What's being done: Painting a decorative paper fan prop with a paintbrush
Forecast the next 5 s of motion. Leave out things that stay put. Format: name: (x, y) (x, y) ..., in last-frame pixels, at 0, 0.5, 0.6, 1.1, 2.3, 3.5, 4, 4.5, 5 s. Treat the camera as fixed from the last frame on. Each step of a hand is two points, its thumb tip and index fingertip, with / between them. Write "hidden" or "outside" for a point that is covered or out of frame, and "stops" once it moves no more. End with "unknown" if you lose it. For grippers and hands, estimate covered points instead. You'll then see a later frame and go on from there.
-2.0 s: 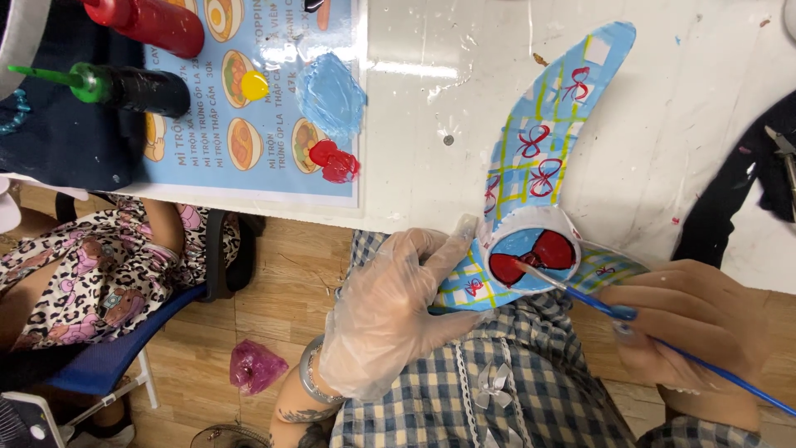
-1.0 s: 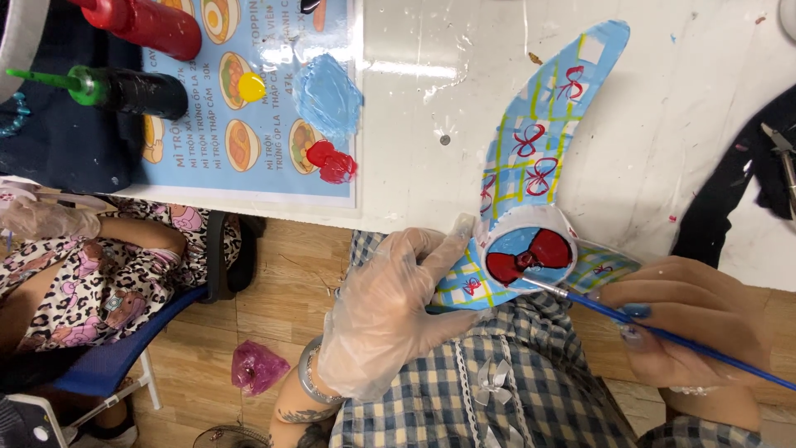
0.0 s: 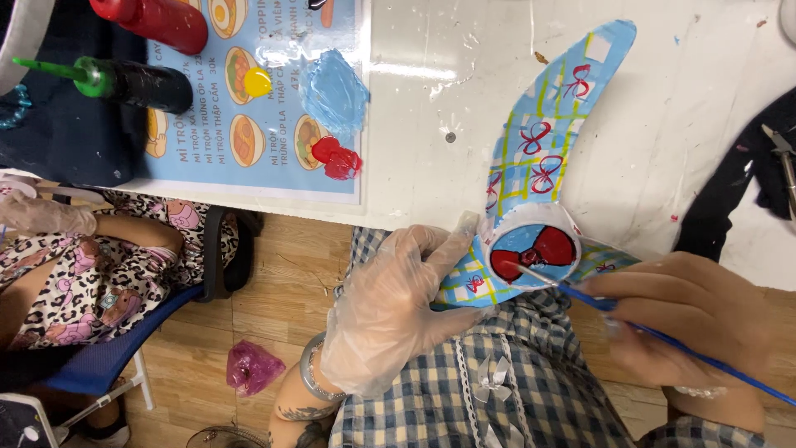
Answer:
blue plaid three-blade fan with red bows: (532, 251) (531, 252) (531, 253) (532, 252) (523, 237) (520, 217) stops
blue paintbrush: (649, 331) (654, 336) (652, 345) (653, 339) (753, 320) (698, 360) (472, 440) outside outside
left hand: (475, 314)/(471, 224) (474, 314)/(471, 222) (473, 315)/(471, 223) (474, 314)/(471, 222) (480, 316)/(459, 212) (415, 402)/(402, 411) outside/(481, 429) outside outside/(375, 443)
right hand: (616, 327)/(609, 305) (624, 340)/(626, 324) (621, 349)/(624, 330) (628, 351)/(621, 322) outside/(756, 316) (691, 361)/(698, 356) (488, 442)/(485, 424) outside outside

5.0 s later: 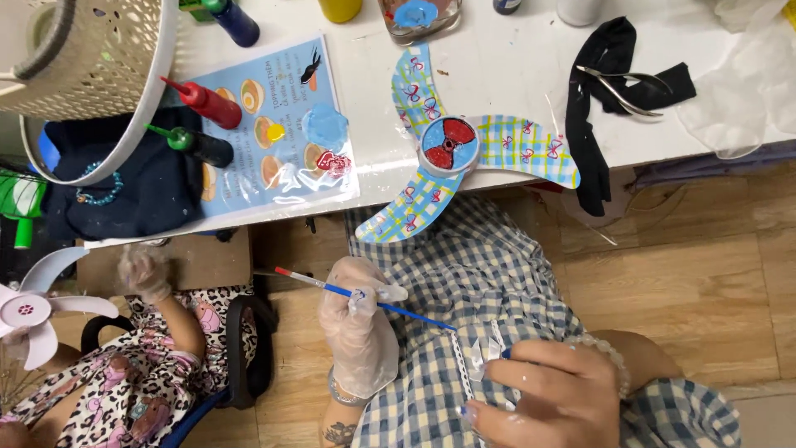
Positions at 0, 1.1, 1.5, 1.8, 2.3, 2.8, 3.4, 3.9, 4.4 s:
blue plaid three-blade fan with red bows: (449, 146) (449, 146) (450, 146) (454, 154) (485, 203) (451, 169) (455, 155) (451, 151) (452, 148)
blue paintbrush: (366, 300) (344, 300) (338, 290) (337, 295) (294, 327) (310, 286) (393, 270) (396, 273) (396, 280)
left hand: (368, 289)/(397, 295) (347, 283)/(374, 291) (339, 276)/(362, 284) (336, 281)/(357, 289) (292, 314)/(325, 321) (321, 274)/(340, 296) (397, 267)/(409, 265) (403, 266)/(411, 267) (394, 287)/(409, 279)
right hand: (486, 420)/(476, 410) (484, 234)/(496, 160) (469, 190)/(434, 110) (466, 184)/(439, 119) (489, 228)/(503, 195) (468, 199)/(433, 143) (473, 178)/(432, 133) (490, 183)/(444, 138) (442, 306)/(432, 304)

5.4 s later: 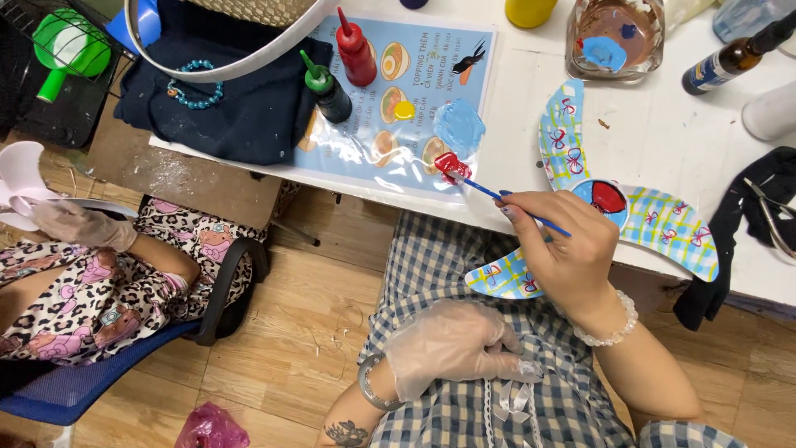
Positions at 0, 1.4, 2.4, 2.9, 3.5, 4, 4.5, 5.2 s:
blue paintbrush: (510, 203) (604, 229) outside outside outside (572, 185) (531, 200) (530, 192)
left hand: (530, 372)/(513, 356) (529, 333)/(488, 327) (534, 324)/(492, 320) (544, 334)/(501, 330) (532, 325)/(491, 320) (530, 333)/(490, 324) (511, 319)/(492, 304) (516, 324)/(473, 323)
right hand: (515, 203)/(508, 204) (638, 218)/(636, 212) outside outside outside (595, 196)/(586, 183) (546, 198)/(539, 201) (546, 189)/(537, 195)

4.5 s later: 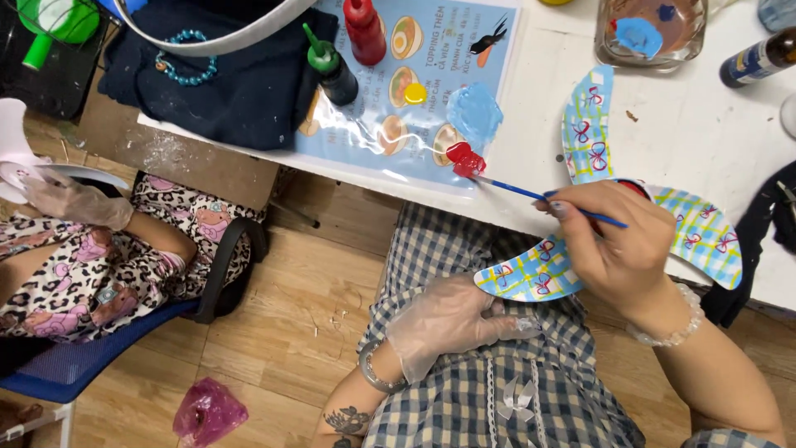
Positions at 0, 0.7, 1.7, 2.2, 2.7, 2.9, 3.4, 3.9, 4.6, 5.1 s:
blue plaid three-blade fan with red bows: (618, 199) (618, 199) (617, 214) (616, 216) (616, 217) (616, 218) (614, 218) (617, 219) stops
blue paintbrush: (547, 200) (547, 193) (549, 192) (541, 182) (551, 180) (550, 181) (541, 183) stops
left hand: (516, 320)/(496, 302) (521, 327)/(476, 322) (521, 304)/(504, 255) (523, 309)/(495, 231) (520, 299)/(510, 233) (521, 302)/(512, 236) (517, 302)/(509, 248) (523, 303)/(515, 250) (525, 308)/(514, 260) (527, 310)/(515, 261)
right hand: (564, 200)/(556, 202) (564, 190)/(554, 196) (562, 189)/(554, 195) (552, 181)/(544, 183) (563, 176)/(552, 180) (564, 175)/(558, 183) (552, 180)/(550, 183) (541, 179)/(540, 186) (545, 179)/(543, 183) (550, 174)/(552, 183)

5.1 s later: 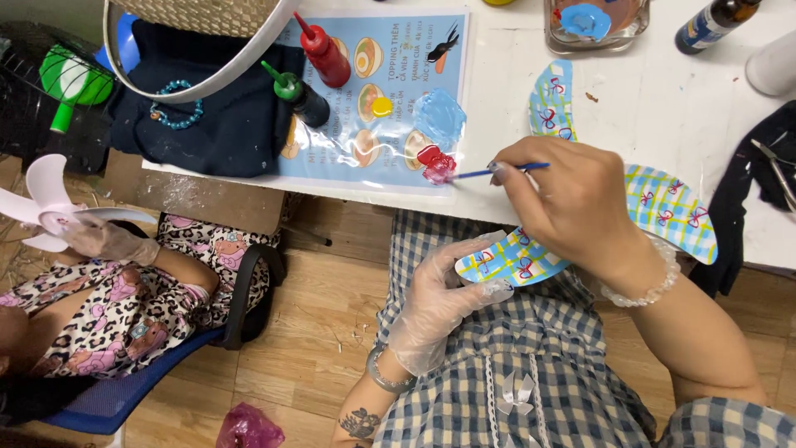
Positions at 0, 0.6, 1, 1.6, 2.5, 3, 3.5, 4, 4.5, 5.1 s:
blue plaid three-blade fan with red bows: (582, 202) (582, 202) (583, 200) (584, 201) (576, 200) (587, 190) (588, 190) (573, 203) (544, 250) (546, 244)
blue paintbrush: (495, 172) (501, 164) (503, 170) (504, 174) (539, 157) (512, 198) (507, 200) (707, 231) (715, 282) (671, 324)
left hand: (506, 294)/(492, 249) (504, 296)/(490, 250) (504, 297)/(488, 250) (504, 299)/(490, 249) (505, 297)/(492, 251) (503, 295)/(492, 248) (506, 298)/(491, 250) (498, 311)/(478, 259) (488, 347)/(488, 303) (522, 383)/(524, 313)
right hand: (499, 160)/(504, 169) (508, 159)/(503, 167) (517, 160)/(515, 175) (513, 168)/(505, 175) (561, 145)/(551, 149) (529, 199)/(518, 201) (523, 200)/(511, 202) (780, 234)/outside (723, 280)/(729, 278) (626, 304)/(619, 297)

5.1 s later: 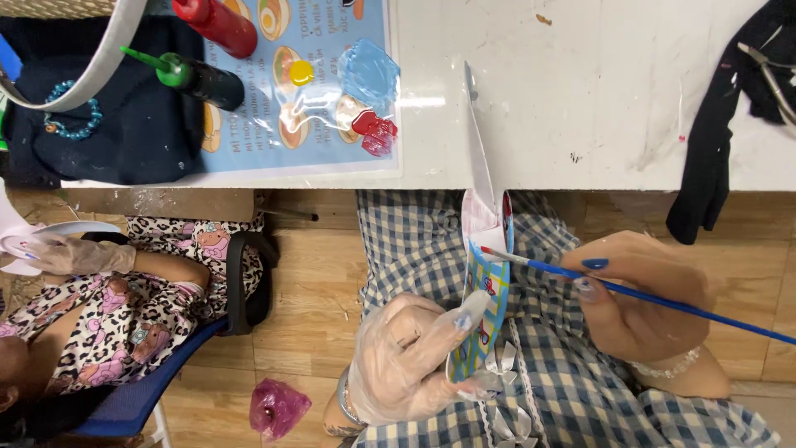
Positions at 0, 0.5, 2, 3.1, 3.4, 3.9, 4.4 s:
blue paintbrush: (637, 295) (630, 301) (633, 283) (633, 279) (644, 277) (631, 265) (639, 264)
left hand: (471, 389)/(471, 308) (493, 394)/(465, 313) (489, 392)/(461, 326) (490, 392)/(454, 335) (498, 392)/(459, 328) (490, 390)/(461, 320) (500, 390)/(457, 324)
right hand: (587, 277)/(581, 269) (569, 280)/(572, 268) (585, 263)/(587, 254) (585, 261)/(580, 254) (627, 261)/(631, 252) (578, 239)/(584, 248) (610, 239)/(630, 245)

